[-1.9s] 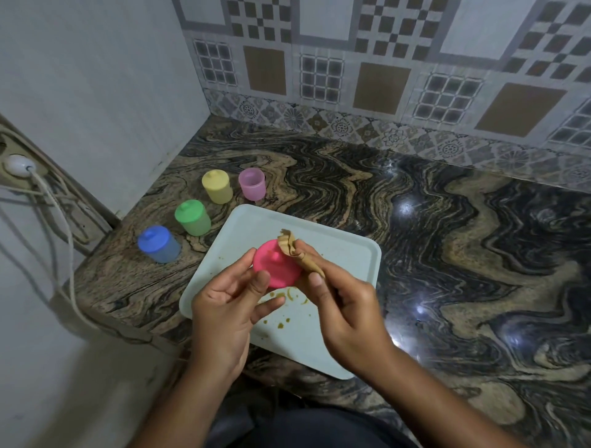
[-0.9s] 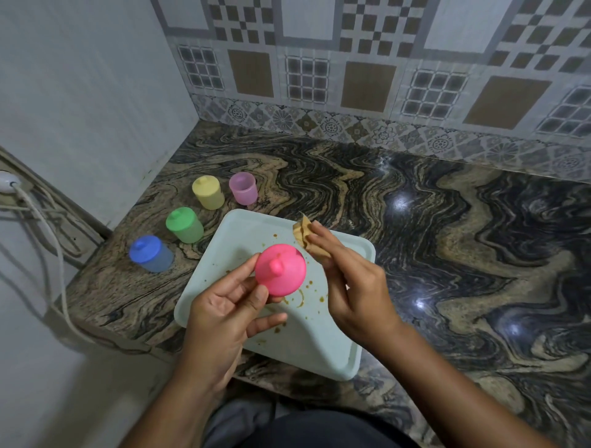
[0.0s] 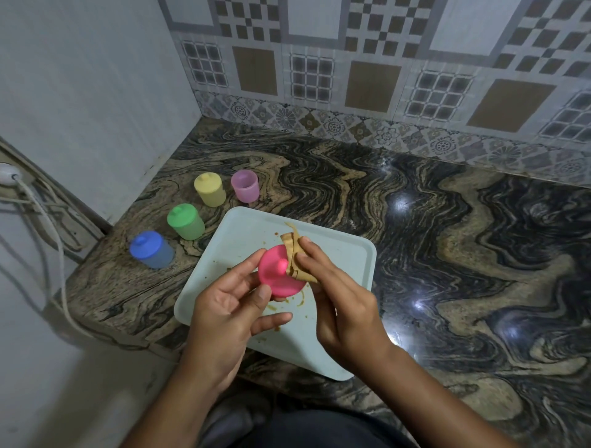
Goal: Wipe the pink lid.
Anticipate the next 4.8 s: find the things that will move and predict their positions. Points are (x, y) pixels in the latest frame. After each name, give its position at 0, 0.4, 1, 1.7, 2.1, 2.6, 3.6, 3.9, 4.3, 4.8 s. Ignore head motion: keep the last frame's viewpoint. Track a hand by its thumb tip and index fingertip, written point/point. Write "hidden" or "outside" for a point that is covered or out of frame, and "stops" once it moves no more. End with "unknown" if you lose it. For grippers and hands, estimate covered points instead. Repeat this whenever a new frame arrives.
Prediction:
pink bottle lid: (279, 272) (281, 268) (266, 259) (271, 260) (266, 255) (280, 265) (288, 278) (276, 260) (275, 257) (292, 276)
yellow-brown cloth: (295, 257) (303, 256) (290, 266) (291, 258) (289, 263) (310, 238) (295, 251) (304, 253) (314, 258) (306, 245)
left hand: (270, 291)/(264, 252) (264, 281)/(259, 253) (263, 276)/(261, 244) (268, 276)/(259, 243) (262, 274)/(254, 244) (263, 280)/(261, 244) (269, 285)/(272, 250) (264, 272)/(259, 244) (269, 275)/(256, 242) (273, 290)/(276, 256)
right hand: (317, 279)/(306, 253) (318, 272)/(304, 246) (309, 295)/(296, 266) (308, 281)/(295, 254) (314, 287)/(302, 259) (330, 259)/(318, 234) (320, 273)/(302, 246) (319, 269)/(304, 242) (329, 271)/(319, 241) (327, 265)/(314, 241)

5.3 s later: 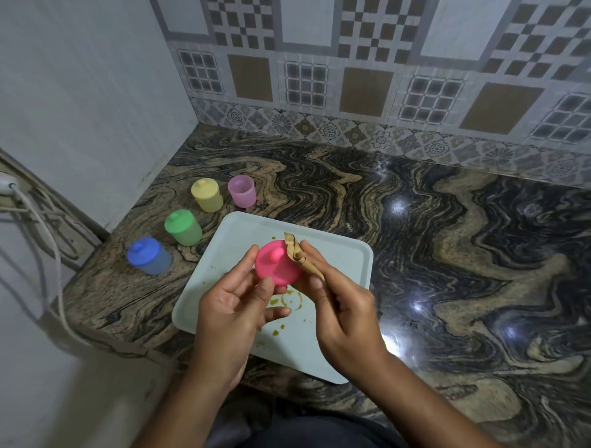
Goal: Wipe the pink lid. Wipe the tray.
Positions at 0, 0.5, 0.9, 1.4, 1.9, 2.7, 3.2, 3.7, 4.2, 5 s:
pink bottle lid: (277, 263) (274, 275) (282, 272) (279, 284) (245, 178) (246, 181) (245, 179) (241, 180) stops
yellow-brown cloth: (300, 259) (290, 259) (306, 265) (296, 273) (264, 177) (260, 175) (265, 177) (265, 185) (253, 203) (275, 213)
left hand: (271, 285)/(262, 247) (271, 288)/(266, 253) (273, 290)/(265, 253) (280, 286)/(278, 273) (243, 173)/(241, 168) (240, 176)/(243, 173) (242, 173)/(240, 167) (253, 180)/(249, 164) (244, 188)/(236, 190) (262, 204)/(256, 197)
right hand: (313, 279)/(300, 251) (310, 284)/(298, 259) (311, 270)/(296, 248) (306, 288)/(296, 261) (280, 188)/(269, 171) (275, 187)/(263, 167) (279, 185)/(268, 163) (270, 172)/(271, 167) (253, 188)/(258, 184) (264, 195)/(267, 191)

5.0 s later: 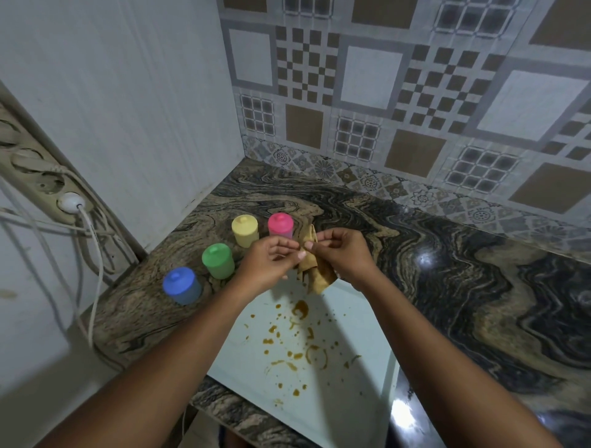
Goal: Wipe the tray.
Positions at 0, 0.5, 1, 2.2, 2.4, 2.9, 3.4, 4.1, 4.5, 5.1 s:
yellow-brown cloth: (315, 266) (305, 260) (302, 279) (311, 273) (313, 293) (306, 291) (297, 268) (285, 278) (285, 280) (273, 300)
left hand: (304, 255)/(298, 246) (279, 256)/(282, 248) (287, 262)/(280, 285) (294, 267)/(292, 267) (294, 271)/(292, 264) (270, 284)/(272, 273) (240, 351)/(226, 295) (206, 385)/(220, 303) (220, 376)/(220, 305) (213, 383)/(221, 308)
right hand: (307, 246)/(309, 243) (318, 244)/(313, 245) (318, 285)/(312, 264) (320, 260)/(326, 267) (314, 260)/(307, 274) (311, 271)/(301, 273) (282, 281)/(285, 267) (261, 278)/(272, 260) (261, 282)/(271, 264) (255, 309)/(261, 285)

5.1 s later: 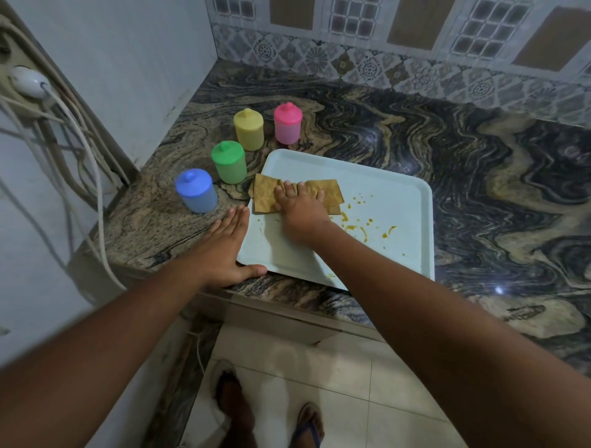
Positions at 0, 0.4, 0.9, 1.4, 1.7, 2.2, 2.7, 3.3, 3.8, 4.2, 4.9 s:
yellow-brown cloth: (296, 195) (289, 245) (282, 263) (329, 180) (322, 174) (313, 163) (311, 211) (311, 268) (353, 209) (361, 188) (370, 193)
left hand: (268, 267)/(247, 207) (268, 270)/(246, 206) (265, 269)/(246, 206) (266, 266)/(243, 204) (268, 265)/(245, 205) (279, 263)/(247, 204) (280, 266)/(249, 207) (282, 271)/(250, 207) (279, 267)/(249, 207) stops
right hand: (282, 205)/(280, 184) (280, 265)/(268, 238) (302, 256)/(310, 275) (328, 154)/(329, 171) (333, 156)/(343, 145) (317, 180)/(316, 162) (309, 233)/(301, 207) (327, 293)/(305, 267) (361, 187)/(358, 196) (376, 173)/(377, 154) (377, 204)/(375, 183)

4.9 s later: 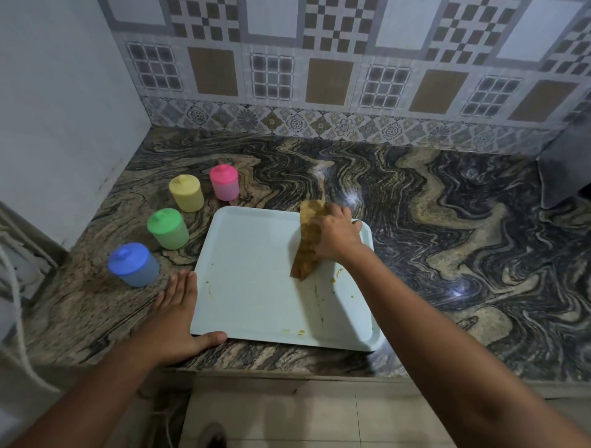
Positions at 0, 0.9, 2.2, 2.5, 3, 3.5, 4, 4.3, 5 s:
yellow-brown cloth: (310, 237) (312, 247) (326, 336) (350, 287) (339, 212) (341, 227) (346, 298) (344, 318) (371, 216)
left hand: (227, 330)/(190, 270) (240, 333)/(201, 268) (244, 340)/(204, 273) (252, 323)/(216, 267) (250, 339)/(211, 264) (255, 340)/(212, 263) stops
right hand: (318, 247)/(314, 227) (301, 238)/(315, 217) (334, 302)/(328, 322) (363, 260)/(349, 272) (329, 229)/(330, 217) (333, 251)/(336, 236) (342, 334)/(340, 314) (348, 341)/(339, 330) (387, 202)/(369, 220)

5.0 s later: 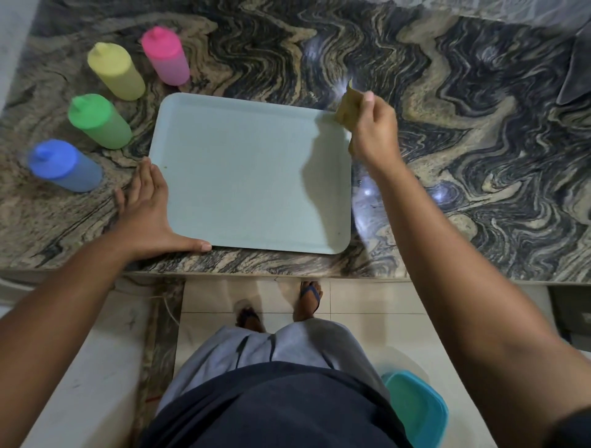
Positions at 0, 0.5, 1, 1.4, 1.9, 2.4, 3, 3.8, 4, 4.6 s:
yellow-brown cloth: (349, 109) (329, 124) (329, 190) (326, 224) (302, 241) (262, 89) (167, 130) (204, 219) (245, 221) (325, 226)
left hand: (212, 251)/(160, 166) (214, 249)/(159, 166) (214, 248)/(160, 167) (214, 249)/(159, 168) (212, 245)/(154, 162) (177, 241)/(137, 179) (174, 237)/(136, 180) (171, 239)/(137, 182) (171, 238)/(136, 182) (175, 241)/(139, 183)
right hand: (369, 90)/(347, 116) (323, 151)/(326, 131) (324, 220)/(323, 197) (322, 250)/(317, 236) (312, 209)/(296, 234) (270, 82)/(256, 110) (161, 160)/(161, 145) (219, 238)/(206, 231) (262, 238)/(248, 231) (341, 213)/(334, 233)

